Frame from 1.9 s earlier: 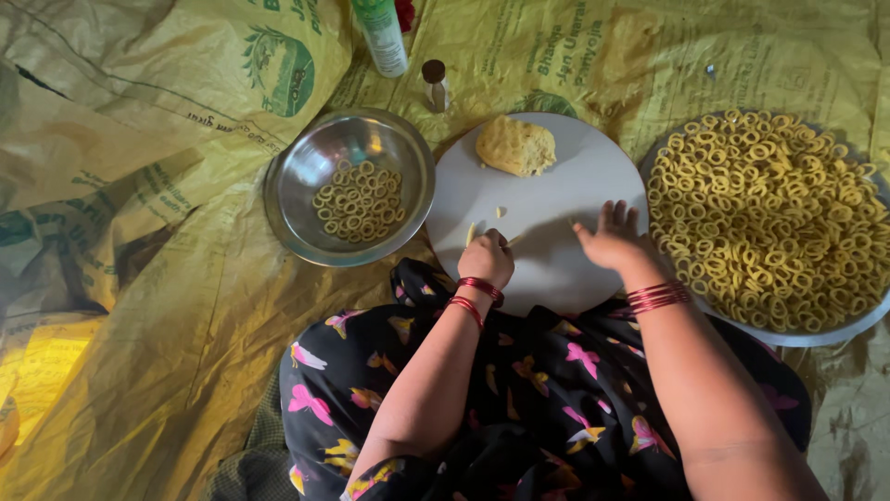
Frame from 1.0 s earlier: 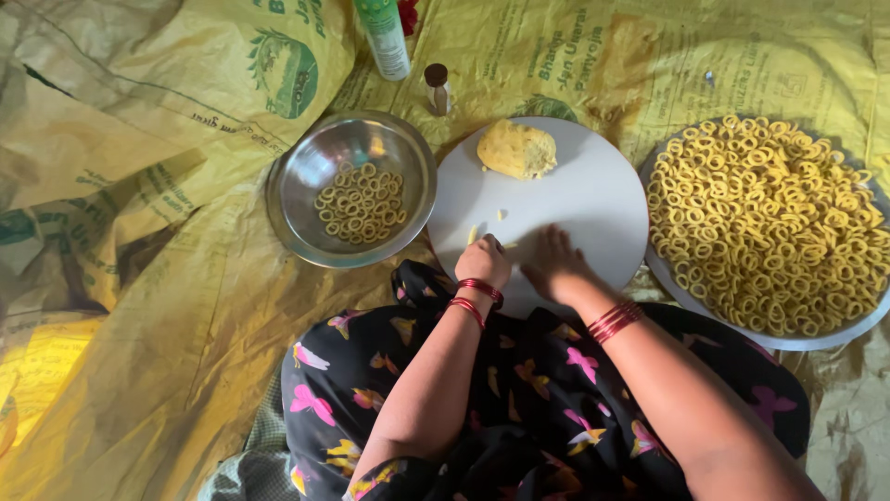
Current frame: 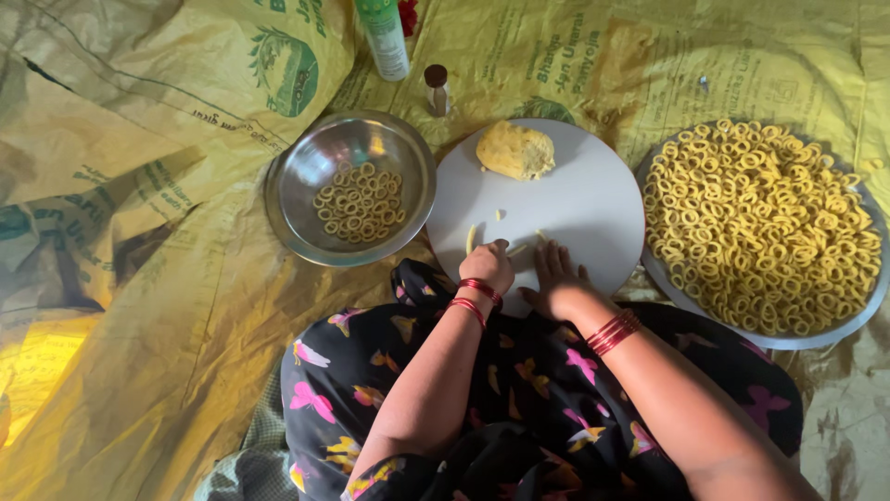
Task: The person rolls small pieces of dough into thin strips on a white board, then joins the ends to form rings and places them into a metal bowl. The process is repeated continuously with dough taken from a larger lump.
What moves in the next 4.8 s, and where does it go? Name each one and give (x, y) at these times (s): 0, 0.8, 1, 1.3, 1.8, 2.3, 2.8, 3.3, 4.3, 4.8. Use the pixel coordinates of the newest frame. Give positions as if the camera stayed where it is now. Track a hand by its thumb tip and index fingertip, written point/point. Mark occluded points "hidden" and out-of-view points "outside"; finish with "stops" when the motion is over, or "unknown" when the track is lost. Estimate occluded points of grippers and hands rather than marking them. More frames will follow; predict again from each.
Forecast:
thin dough strip shaped into a ring: (542, 237) (573, 229) (580, 227) (591, 224) (575, 216) (531, 232) (524, 240) (525, 233) (528, 229) (524, 238)
left hand: (501, 259)/(504, 252) (505, 263)/(497, 254) (504, 262)/(497, 254) (505, 259)/(497, 254) (509, 248)/(505, 239) (522, 243)/(525, 227) (510, 228)/(509, 224) (507, 222)/(509, 216) (517, 226)/(518, 228) (517, 233)/(518, 232)
right hand: (520, 290)/(540, 242) (534, 265)/(549, 227) (534, 260)/(550, 222) (604, 223)/(614, 213) (576, 220)/(579, 215) (542, 235)/(530, 228) (541, 245)/(530, 236) (538, 240)/(532, 229) (535, 222)/(533, 216) (530, 230)/(521, 221)

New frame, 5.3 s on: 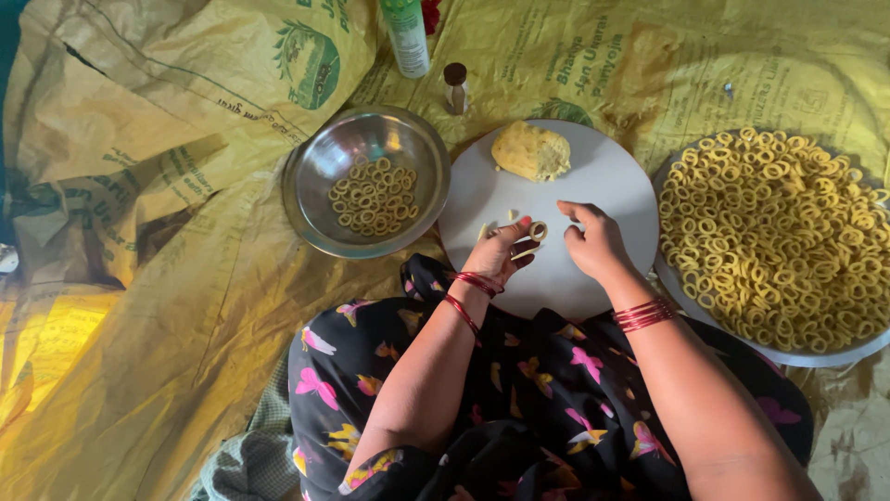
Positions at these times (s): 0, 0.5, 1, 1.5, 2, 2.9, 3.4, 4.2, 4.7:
thin dough strip shaped into a ring: (537, 230) (536, 228) (533, 227) (514, 221) (407, 194) hidden hidden hidden hidden
short dough strip shaped into a ring: hidden hidden hidden (530, 253) (530, 253) (557, 239) (571, 224) (590, 220) (585, 219)
left hand: (522, 221)/(530, 224) (523, 220)/(532, 225) (517, 215)/(529, 222) (505, 214)/(511, 222) (419, 186)/(395, 186) (517, 241)/(521, 231) (523, 283)/(517, 277) stops
right hand: (571, 227)/(559, 202) (566, 257)/(558, 237) (566, 260)/(556, 240) (568, 264)/(557, 243) (569, 268)/(555, 244) (559, 237)/(561, 235) (585, 234)/(599, 202) (574, 237)/(597, 202) (571, 240)/(592, 204)

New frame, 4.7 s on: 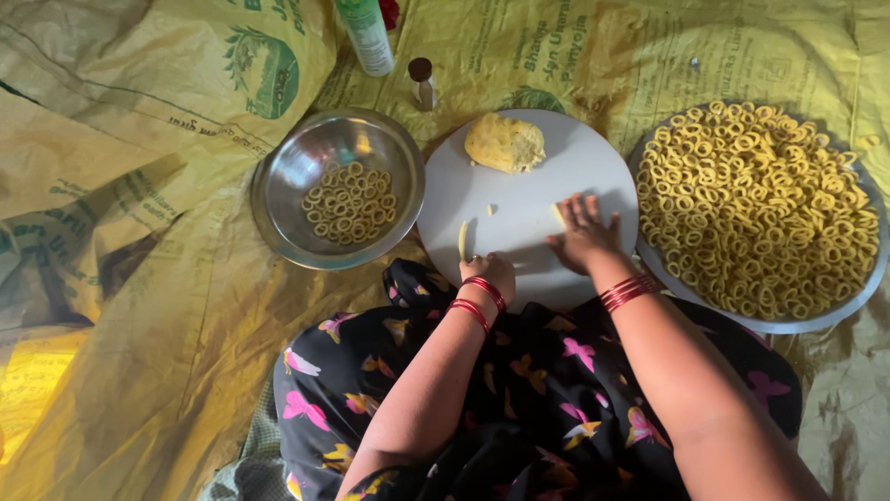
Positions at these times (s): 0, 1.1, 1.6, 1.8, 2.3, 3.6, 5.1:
short dough strip shaped into a ring: (559, 214) (538, 217) (525, 221) (568, 216) (553, 210) (538, 216) (558, 209)
right hand: (546, 236)/(564, 198) (522, 258)/(539, 216) (517, 267)/(523, 223) (552, 237)/(569, 201) (537, 243)/(551, 206) (518, 264)/(530, 222) (536, 257)/(561, 213)

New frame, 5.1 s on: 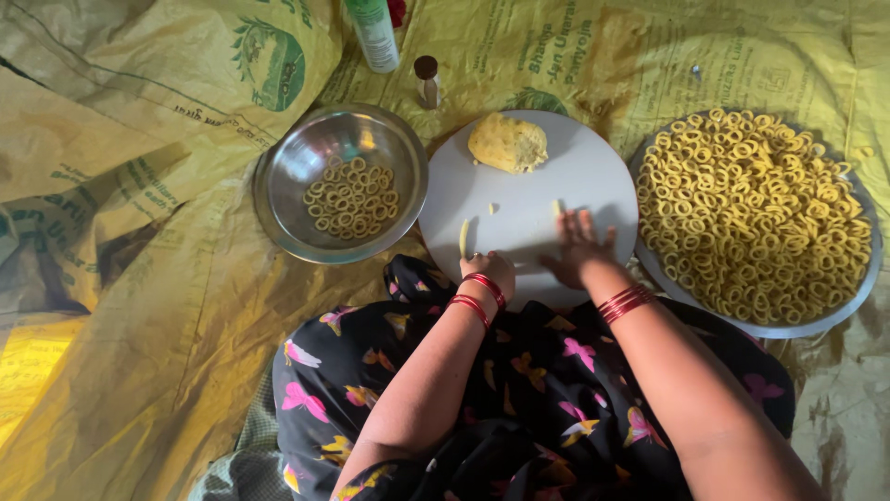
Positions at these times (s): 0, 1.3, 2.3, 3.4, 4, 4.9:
short dough strip shaped into a ring: (559, 210) (580, 218) (552, 214) hidden hidden (572, 208)
right hand: (536, 257)/(562, 214) (575, 238)/(602, 203) (529, 253)/(553, 211) (545, 238)/(568, 201) (552, 238)/(579, 203) (560, 231)/(580, 198)

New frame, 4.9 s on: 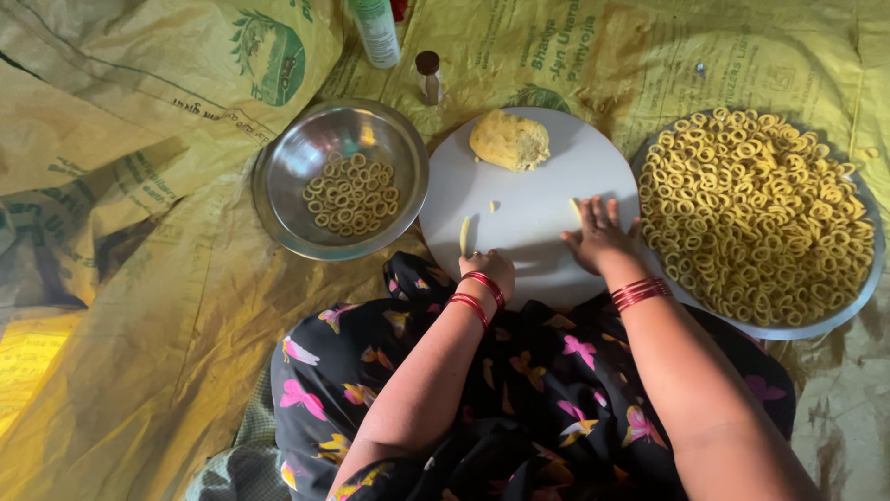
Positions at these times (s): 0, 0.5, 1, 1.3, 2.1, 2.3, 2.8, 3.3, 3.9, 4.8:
short dough strip shaped into a ring: (576, 209) (582, 212) (589, 215) (563, 212) (574, 212) (570, 212) (536, 246) (541, 230) (521, 228) (523, 241)
left hand: (498, 282)/(496, 272) (499, 279)/(496, 271) (498, 285)/(497, 275) (499, 279)/(497, 272) (506, 264)/(505, 258) (517, 258)/(514, 251) (522, 246)/(532, 262) (532, 244)/(532, 249) (515, 228)/(518, 227) (521, 226)/(529, 238)
right hand: (563, 231)/(584, 198) (525, 250)/(537, 212) (587, 242)/(626, 202) (536, 263)/(563, 222) (581, 232)/(591, 228) (581, 227)/(587, 224) (553, 236)/(551, 234) (560, 225)/(558, 218) (531, 240)/(533, 231) (533, 243)/(534, 225)

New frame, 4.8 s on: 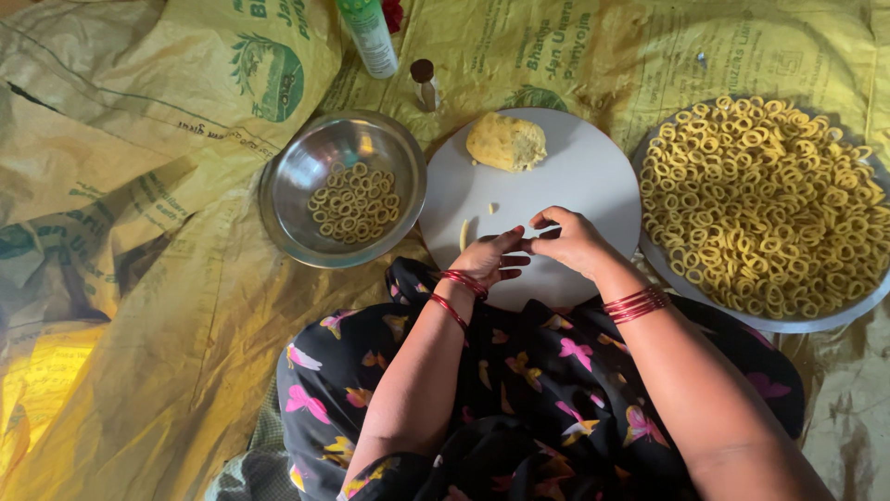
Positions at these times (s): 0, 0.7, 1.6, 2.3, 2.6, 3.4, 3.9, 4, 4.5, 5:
thick tapered dough strip: (464, 237) (464, 237) (464, 237) (479, 238) (536, 214) (573, 206) (576, 224) (581, 223) (576, 219) (566, 216)
left hand: (519, 228)/(529, 239) (438, 194)/(432, 198) (307, 173)/(302, 185) (451, 218)/(437, 222) (451, 220)/(436, 225) (452, 230)/(439, 227) (454, 232)/(441, 228) (454, 231)/(441, 227) (456, 234)/(443, 229) (455, 233)/(453, 236)
right hand: (532, 244)/(533, 226) (564, 253)/(571, 234) (562, 240)/(567, 226) (477, 269)/(465, 258) (536, 223)/(539, 215) (561, 211)/(592, 181) (558, 244)/(584, 205) (559, 241)/(589, 199) (554, 238)/(585, 198) (540, 240)/(572, 201)

